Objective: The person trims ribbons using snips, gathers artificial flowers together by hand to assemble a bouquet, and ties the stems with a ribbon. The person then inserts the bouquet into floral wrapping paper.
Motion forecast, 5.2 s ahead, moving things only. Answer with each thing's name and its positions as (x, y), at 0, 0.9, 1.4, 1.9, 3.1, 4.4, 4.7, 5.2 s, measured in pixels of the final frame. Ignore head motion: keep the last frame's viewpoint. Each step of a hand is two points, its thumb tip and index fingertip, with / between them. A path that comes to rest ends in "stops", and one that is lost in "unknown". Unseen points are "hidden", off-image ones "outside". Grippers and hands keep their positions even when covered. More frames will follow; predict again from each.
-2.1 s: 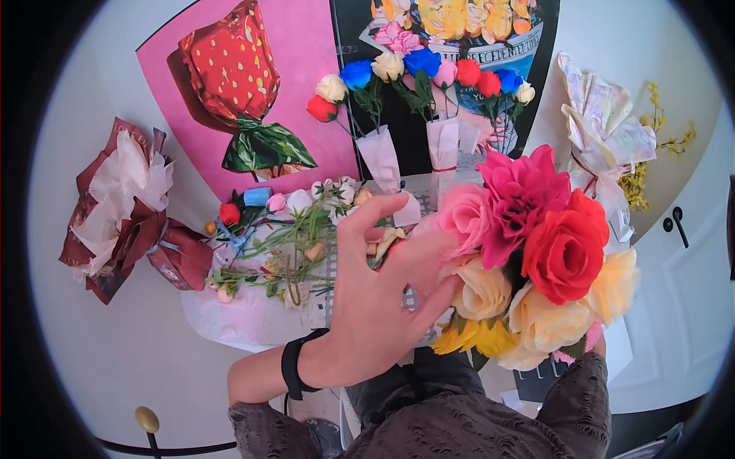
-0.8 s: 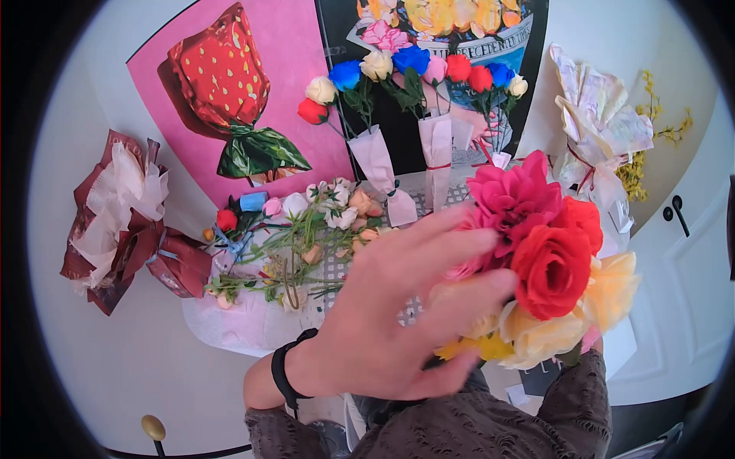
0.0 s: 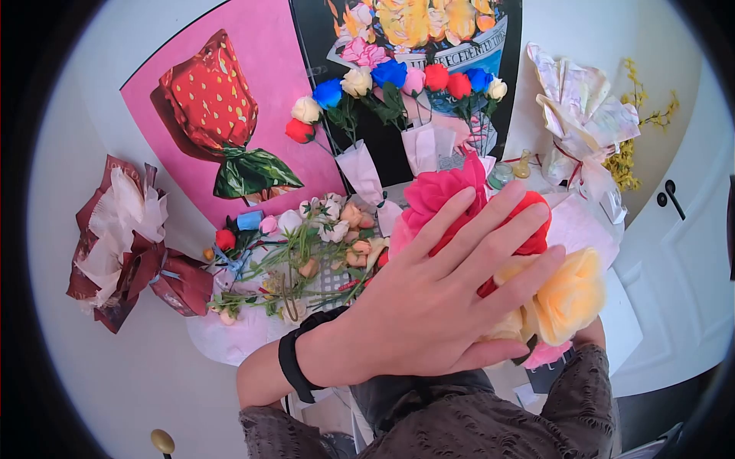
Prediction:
mixed artificial flower bouquet: (523, 247) (429, 195) (492, 268) (514, 270) (508, 256) (527, 217) (520, 218) (505, 213)
pink artificial rose: (269, 224) (269, 224) (269, 224) (269, 224) (269, 224) (269, 224) (269, 224) (253, 175)
left hand: (531, 339)/(551, 251) (546, 292)/(552, 267) (454, 173)/(470, 124) (451, 245)/(464, 210) (371, 111)/(428, 115) (315, 301)/(313, 285) (235, 273)/(230, 266) (221, 252)/(220, 244)
right hand: (530, 256)/(513, 258) (541, 260)/(525, 268) (543, 262)/(529, 274) (538, 261)/(524, 277) (563, 265)/(551, 287) (483, 228)/(487, 262) (478, 229)/(483, 261) (462, 228)/(468, 260)

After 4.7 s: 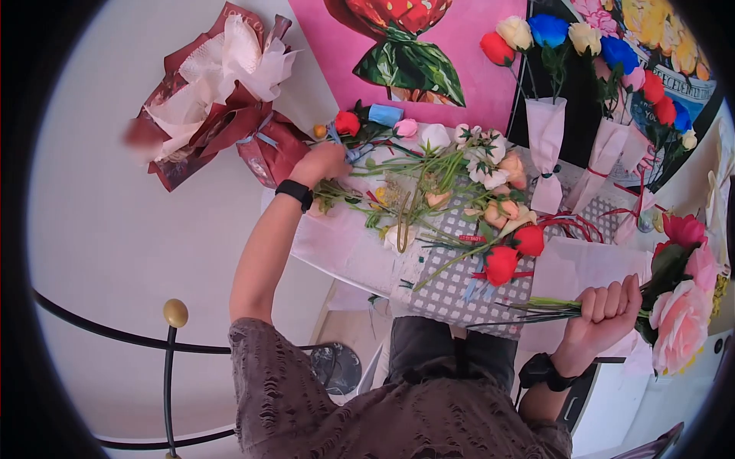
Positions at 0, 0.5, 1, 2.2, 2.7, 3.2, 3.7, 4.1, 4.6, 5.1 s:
mixed artificial flower bouquet: (672, 298) (664, 282) hidden (630, 303) (630, 299) (626, 292) (636, 296) (637, 304) (644, 295) (643, 291)
pink artificial rose: (407, 127) (414, 70) (472, 315) (543, 326) (547, 333) (533, 300) (560, 308) (583, 335) (594, 316) (596, 294)
left hand: (346, 164)/(342, 155) (344, 138)/(346, 129) (491, 286)/(492, 279) (543, 334)/(564, 310) (553, 331)/(563, 302) (544, 332)/(551, 302) (544, 323)/(551, 267) (598, 369)/(637, 293) (587, 350)/(623, 303) (579, 331)/(603, 323)
right hand: (637, 279)/(622, 312) (624, 265)/(610, 301) unknown

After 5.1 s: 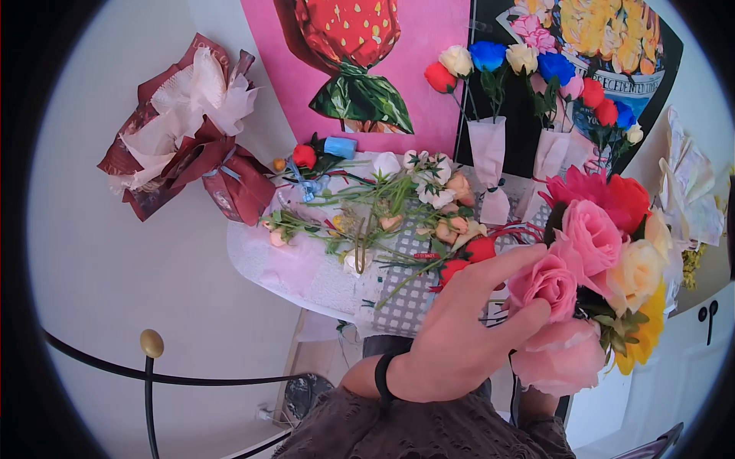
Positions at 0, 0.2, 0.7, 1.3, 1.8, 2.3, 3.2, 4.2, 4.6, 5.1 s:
mixed artificial flower bouquet: (591, 275) (595, 279) (575, 276) (561, 267) (572, 267) (606, 301) (647, 284) (597, 189) (628, 253) (620, 277)
pink artificial rose: (547, 287) (544, 304) (542, 324) (481, 311) (473, 310) hidden hidden hidden hidden (560, 242)
left hand: (526, 316)/(544, 303) (532, 329)/(545, 313) (529, 368)/(552, 347) (524, 330)/(538, 304) (544, 368)/(575, 323) (591, 415)/(646, 313) unknown
right hand: (465, 280)/(463, 233) (490, 284)/(492, 237) (526, 289)/(531, 240) (539, 293)/(546, 237) (549, 291)/(554, 230) (565, 287)/(570, 217) (584, 316)/(594, 215) (546, 219)/(533, 163) (540, 202)/(542, 176) (507, 227)/(509, 207)

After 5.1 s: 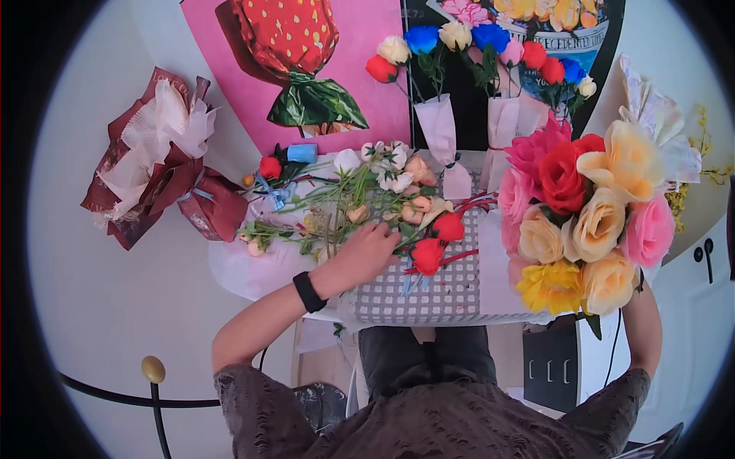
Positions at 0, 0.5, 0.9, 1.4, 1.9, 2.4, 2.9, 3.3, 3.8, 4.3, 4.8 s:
mixed artificial flower bouquet: (586, 218) (589, 207) (574, 201) (579, 203) (607, 176) (621, 144) (555, 149) (560, 143) (564, 166) (550, 161) (533, 174)
pink artificial rose: (513, 195) (521, 212) (506, 208) (512, 206) (549, 163) (585, 100) (505, 84) (524, 84) (532, 107) (508, 107) (496, 130)
red and cream rose sprig: (434, 242) (426, 154) (371, 91) (370, 138) (362, 147) stops
red ribbon: (457, 257) (457, 257) (457, 257) (457, 257) (446, 258) (398, 177) (407, 196) (405, 240) (418, 239) (412, 175) (486, 226)
light blue ribbon: (408, 282) (408, 282) (408, 282) (408, 282) (436, 231) (402, 179) (391, 155) (380, 125) (382, 210) stops
left hand: (396, 260)/(394, 240) (389, 192)/(392, 184) (351, 143)/(348, 130) (349, 179)/(345, 154) (433, 266)/(422, 257) (384, 161)/(376, 157) (378, 108)/(373, 90) (333, 99)/(334, 89) (396, 253)/(395, 242) (414, 194)/(408, 202) (496, 248)/(492, 235)
right hand: (457, 190)/(454, 171) (448, 188)/(447, 174) (447, 183)/(448, 173) (473, 193)/(474, 187) (495, 199)/(496, 199) (513, 185)/(514, 190) (515, 177)/(513, 188) (523, 178)/(525, 195) (526, 202)/(536, 219) (505, 201)/(512, 216) (495, 209)/(491, 213)

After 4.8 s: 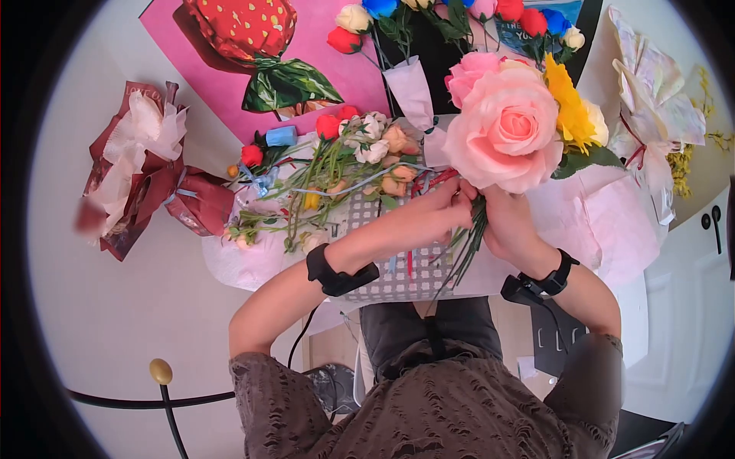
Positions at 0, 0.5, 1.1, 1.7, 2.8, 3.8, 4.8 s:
mixed artificial flower bouquet: (517, 132) (511, 153) (512, 165) (497, 171) (497, 201) (485, 196) (485, 196)
pink artificial rose: (469, 86) (457, 99) (442, 115) hidden (457, 163) (421, 175) (421, 175)
red ribbon: (457, 195) hidden hidden hidden hidden (470, 235) (483, 204)
left hand: (476, 218)/(474, 203) (481, 234)/(451, 227) (483, 240)/(488, 212) (483, 249)/(467, 234) (476, 264)/(459, 246) (474, 244)/(472, 241) (465, 235)/(463, 231)
right hand: (473, 174)/(469, 179) (475, 197)/(472, 179) (471, 213)/(467, 194) (464, 218)/(464, 233) (491, 241)/(487, 242) (494, 239)/(487, 240) (488, 242)/(488, 223)

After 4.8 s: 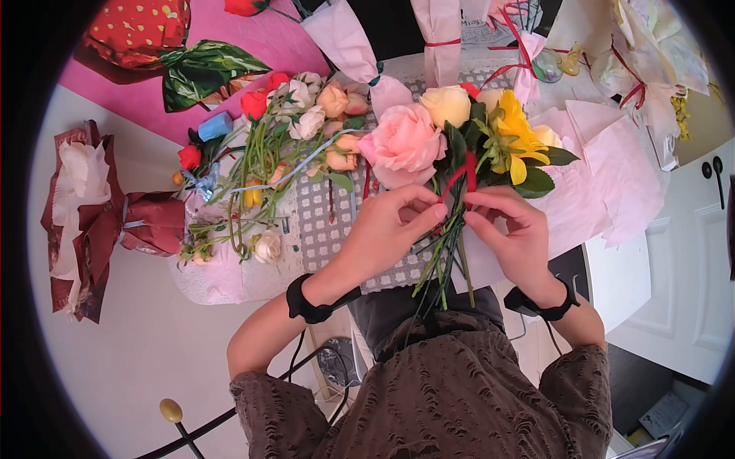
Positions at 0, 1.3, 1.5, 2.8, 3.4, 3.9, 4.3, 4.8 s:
red ribbon: (457, 179) (459, 180) (459, 185) (458, 200) (459, 201) (454, 204) (447, 210) (446, 228)
left hand: (439, 215)/(436, 209) (445, 212)/(442, 198) (441, 214)/(442, 197) (452, 224)/(446, 189) (448, 224)/(439, 213) (444, 217)/(433, 206) (445, 219)/(433, 214) (445, 217)/(437, 214)
right hand: (471, 221)/(467, 197) (466, 220)/(455, 197) (465, 220)/(454, 196) (468, 216)/(456, 189) (465, 217)/(458, 197) (480, 221)/(470, 186) (469, 228)/(459, 199) (463, 232)/(453, 219)

